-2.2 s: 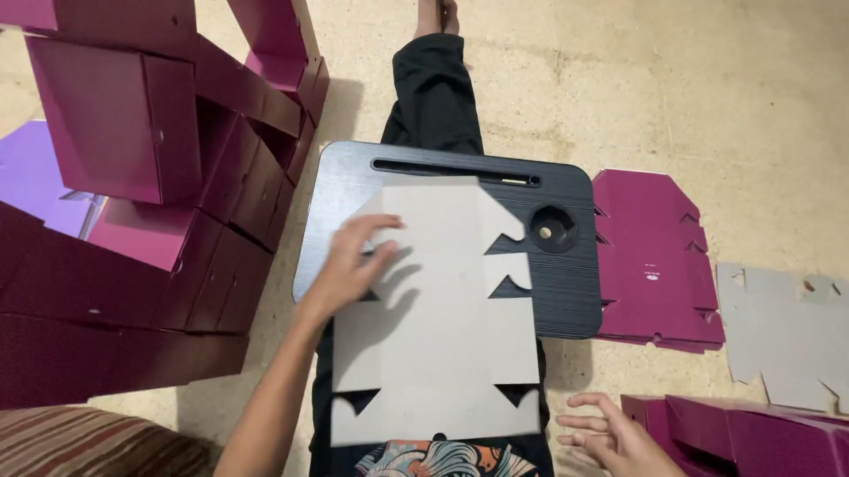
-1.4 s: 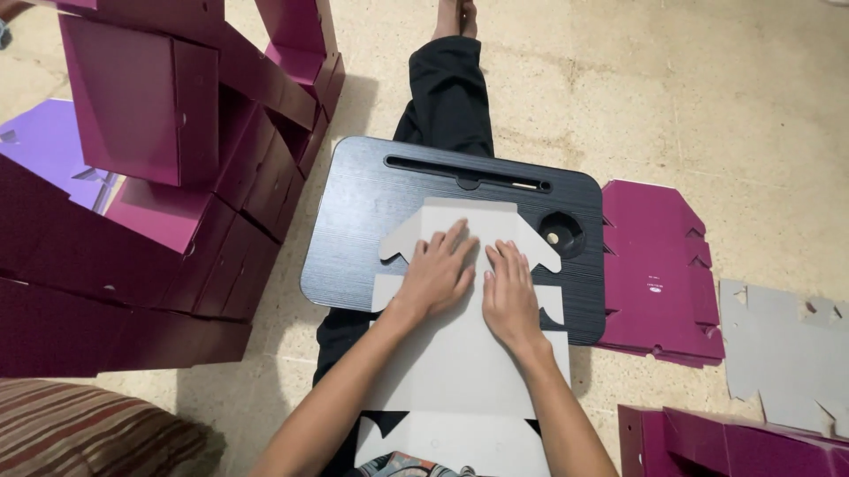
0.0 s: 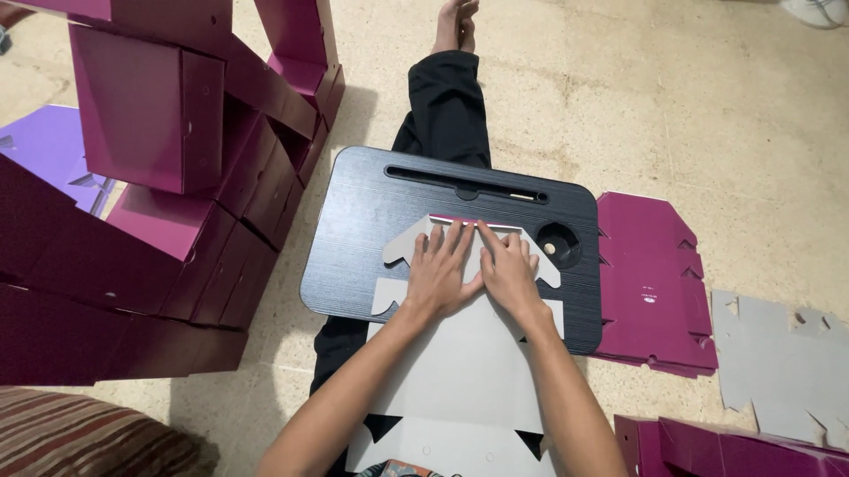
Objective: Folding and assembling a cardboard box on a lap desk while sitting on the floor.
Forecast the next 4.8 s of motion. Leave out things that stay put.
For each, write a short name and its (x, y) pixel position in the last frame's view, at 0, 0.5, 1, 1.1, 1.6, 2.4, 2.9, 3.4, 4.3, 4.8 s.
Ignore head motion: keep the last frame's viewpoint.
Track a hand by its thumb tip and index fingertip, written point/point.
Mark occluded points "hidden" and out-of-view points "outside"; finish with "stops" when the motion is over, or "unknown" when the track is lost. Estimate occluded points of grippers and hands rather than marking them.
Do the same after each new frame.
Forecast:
right hand: (484, 252)/(479, 225) (477, 247)/(476, 230) (471, 246)/(476, 234) (475, 246)/(477, 229) (494, 247)/(488, 228) (493, 241)/(497, 215) (521, 245)/(531, 218) (490, 223)/(535, 199) (500, 219)/(530, 205) (514, 229)/(544, 202)

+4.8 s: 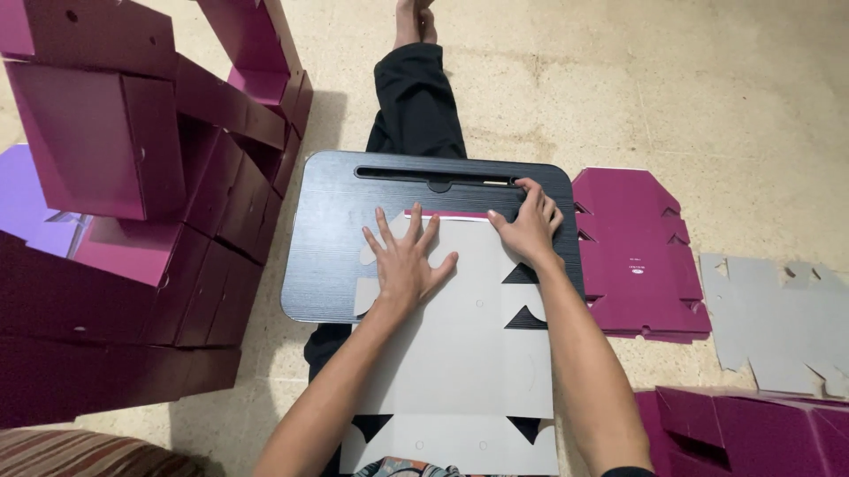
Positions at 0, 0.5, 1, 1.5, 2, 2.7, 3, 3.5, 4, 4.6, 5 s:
left hand: (454, 254)/(435, 220) (455, 256)/(435, 225) (478, 251)/(474, 225) (497, 251)/(474, 213) (497, 255)/(477, 218) (473, 240)/(480, 222) (473, 243)/(482, 233) (470, 243)/(482, 225) (470, 242)/(478, 231) stops
right hand: (491, 217)/(518, 187) (513, 229)/(528, 198) (510, 263)/(530, 245) (508, 265)/(528, 244) (512, 260)/(529, 245) (488, 232)/(490, 226) (494, 205)/(512, 184) (495, 210)/(509, 182) (492, 211)/(513, 175) (497, 253)/(512, 203) (495, 266)/(511, 210)

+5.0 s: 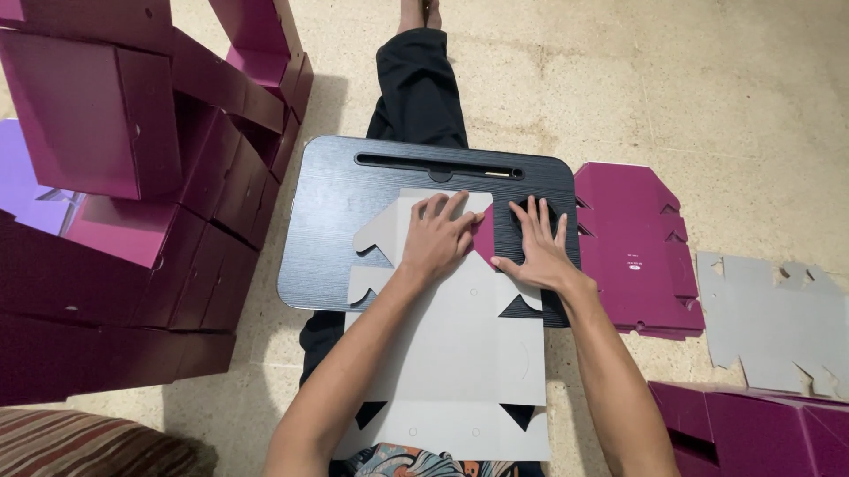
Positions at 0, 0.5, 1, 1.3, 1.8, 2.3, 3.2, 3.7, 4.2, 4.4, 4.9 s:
left hand: (467, 229)/(472, 225) (467, 229)/(473, 225) (468, 229)/(474, 222) (467, 229)/(473, 223) (468, 229)/(472, 224) (468, 227)/(471, 222) (469, 225)/(472, 219) (475, 209)/(476, 201) (462, 196)/(470, 188) (462, 205)/(467, 189) (363, 213)/(359, 207)
right hand: (493, 259)/(511, 203) (493, 263)/(508, 206) (493, 264)/(504, 209) (494, 265)/(503, 212) (500, 226)/(500, 203) (490, 222)/(495, 208) (486, 295)/(496, 266) (481, 288)/(501, 265) (455, 257)/(458, 229) (438, 267)/(463, 226) (431, 265)/(455, 221)

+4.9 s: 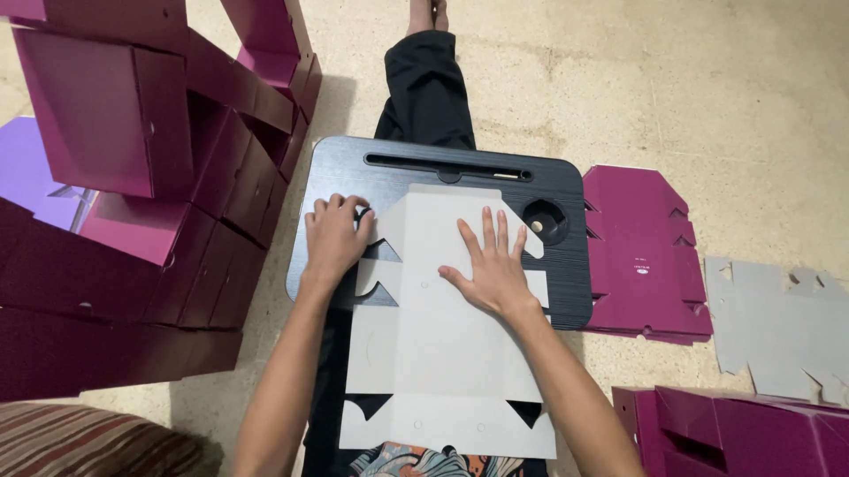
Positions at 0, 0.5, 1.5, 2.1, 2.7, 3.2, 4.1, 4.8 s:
left hand: (370, 215)/(366, 208) (388, 223)/(398, 222) (427, 238)/(431, 226) (419, 229)/(420, 220) (409, 211)/(417, 206) (409, 218)/(414, 206) (410, 253)/(412, 211) (413, 257)/(414, 212)
right hand: (437, 266)/(461, 224) (436, 261)/(457, 226) (444, 243)/(447, 235) (438, 249)/(444, 238) stops

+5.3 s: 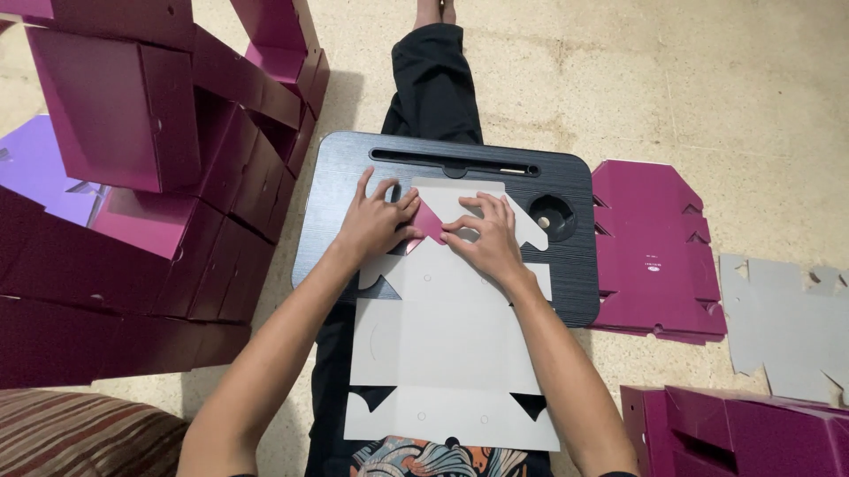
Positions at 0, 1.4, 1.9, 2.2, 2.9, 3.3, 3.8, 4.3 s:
left hand: (423, 235)/(419, 201) (412, 240)/(419, 206) (416, 257)/(419, 205) (417, 223)/(419, 205) (417, 255)/(418, 205) (422, 258)/(419, 203) (416, 227)/(415, 193) (415, 251)/(417, 205)
right hand: (441, 239)/(445, 231) (440, 238)/(446, 231) (441, 239)/(446, 232) (440, 239)/(446, 232) (442, 239)/(446, 233) (453, 230)/(448, 230) stops

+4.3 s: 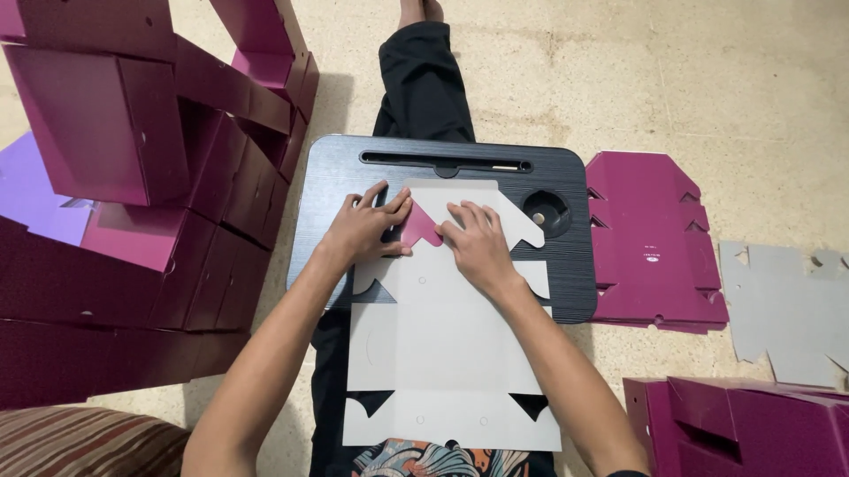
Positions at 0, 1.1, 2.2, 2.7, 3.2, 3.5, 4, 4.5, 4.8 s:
magenta and grey cardboard box blank: (450, 314) (453, 285) (453, 282) (470, 285) (454, 273) stops
left hand: (408, 252)/(409, 206) (387, 208)/(381, 182) (353, 243)/(383, 229) (445, 263)/(463, 252) (431, 268)/(413, 241) (422, 271)/(417, 234) (475, 284)/(487, 255) (474, 284)/(486, 255) (475, 286)/(481, 259)
right hand: (447, 232)/(442, 235) (537, 217)/(550, 202) (539, 231)/(530, 236) (553, 233)/(533, 231) (510, 230)/(520, 227) (501, 238)/(520, 228) (499, 243)/(519, 231) (451, 193)/(458, 167) (407, 189)/(434, 143)

